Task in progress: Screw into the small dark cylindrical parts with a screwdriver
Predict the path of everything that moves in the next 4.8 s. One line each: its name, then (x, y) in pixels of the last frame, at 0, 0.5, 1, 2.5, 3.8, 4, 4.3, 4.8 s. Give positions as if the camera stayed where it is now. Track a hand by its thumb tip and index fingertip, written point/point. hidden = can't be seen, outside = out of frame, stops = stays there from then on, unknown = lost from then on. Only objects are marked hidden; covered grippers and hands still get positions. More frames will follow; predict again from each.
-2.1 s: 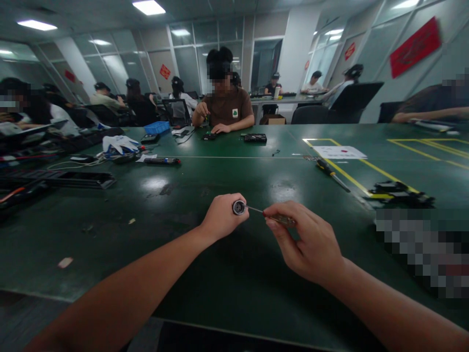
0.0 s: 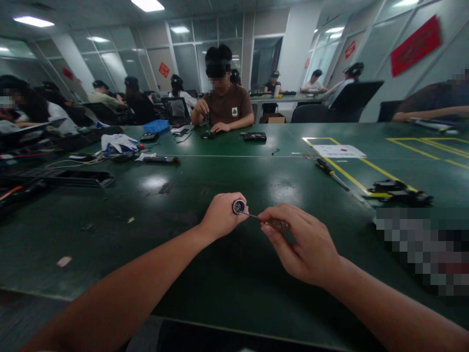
small screwdriver with translucent amber handle: (268, 221) (268, 221) (272, 216) (270, 216) (270, 216) (272, 217) (271, 215) (274, 211)
left hand: (248, 211)/(246, 210) (248, 210)/(246, 211) (247, 211)/(246, 211) (248, 212)/(247, 212) (249, 213)/(247, 213) (249, 212)/(247, 213) (250, 214)/(248, 214) (255, 220)/(246, 209)
right hand: (267, 225)/(260, 221) (266, 225)/(259, 221) (271, 220)/(262, 214) (267, 221)/(259, 214) (267, 222)/(260, 216) (269, 221)/(262, 216) (269, 219)/(261, 215) (273, 215)/(267, 211)

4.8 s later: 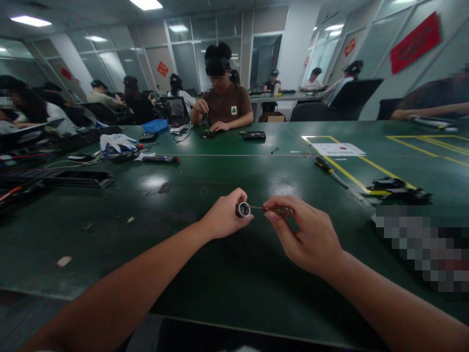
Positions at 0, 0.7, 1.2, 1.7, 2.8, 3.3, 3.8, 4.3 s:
small screwdriver with translucent amber handle: (272, 209) (273, 205) (274, 209) (270, 210) (272, 216) (269, 219) stops
left hand: (254, 218)/(244, 207) (257, 214)/(249, 198) (249, 206)/(242, 203) (248, 208)/(243, 206) (251, 212)/(245, 209) stops
right hand: (272, 213)/(265, 209) (272, 208)/(268, 202) (274, 213)/(269, 207) (271, 216)/(265, 210) (271, 221)/(265, 217) (269, 223)/(263, 219) (271, 221)/(263, 216) (269, 224)/(261, 221)

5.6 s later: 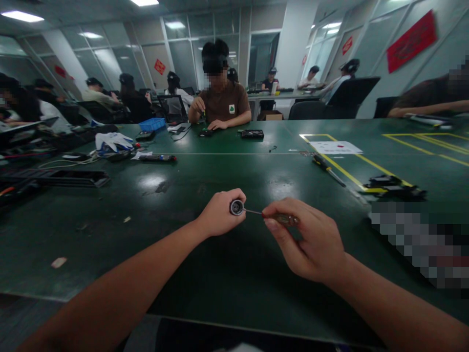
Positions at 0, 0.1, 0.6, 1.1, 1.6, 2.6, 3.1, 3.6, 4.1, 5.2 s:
right hand: (271, 220)/(264, 216) (269, 221)/(262, 217) (268, 221)/(262, 216) (265, 222)/(259, 216) (263, 223)/(254, 219) (265, 220)/(258, 217) (266, 220)/(258, 218) (260, 217)/(256, 212) (263, 219)/(255, 214) (261, 219)/(254, 216)

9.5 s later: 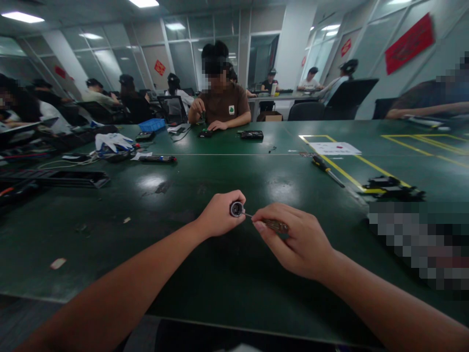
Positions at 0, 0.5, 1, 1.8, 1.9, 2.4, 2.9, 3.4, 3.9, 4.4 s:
right hand: (260, 224)/(253, 223) (262, 223)/(254, 222) (263, 219)/(254, 218) (261, 224)/(254, 223) (262, 224)/(254, 223) (260, 226)/(253, 224) (257, 229)/(248, 227) (261, 220)/(254, 218) (259, 226)/(250, 225) (261, 214)/(257, 216)

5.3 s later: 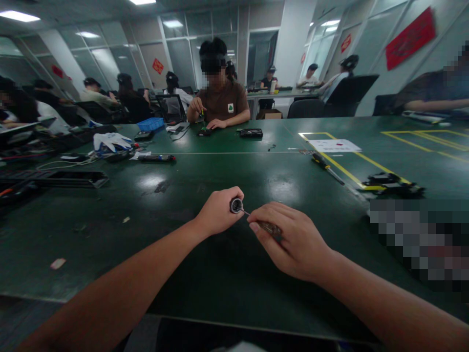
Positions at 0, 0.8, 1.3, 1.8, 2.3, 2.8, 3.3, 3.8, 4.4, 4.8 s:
small screwdriver with translucent amber handle: (262, 224) (267, 212) (265, 220) (269, 215) (266, 219) (267, 220) (266, 220) (271, 215) (264, 220) (263, 223)
right hand: (256, 226)/(248, 225) (260, 213)/(253, 215) (259, 222)/(252, 221) (262, 215)/(256, 215) (260, 220)/(253, 219) (261, 221)/(255, 221) (260, 221)/(254, 220) (266, 216)/(260, 216) (258, 222)/(250, 222) (257, 225)/(249, 224)

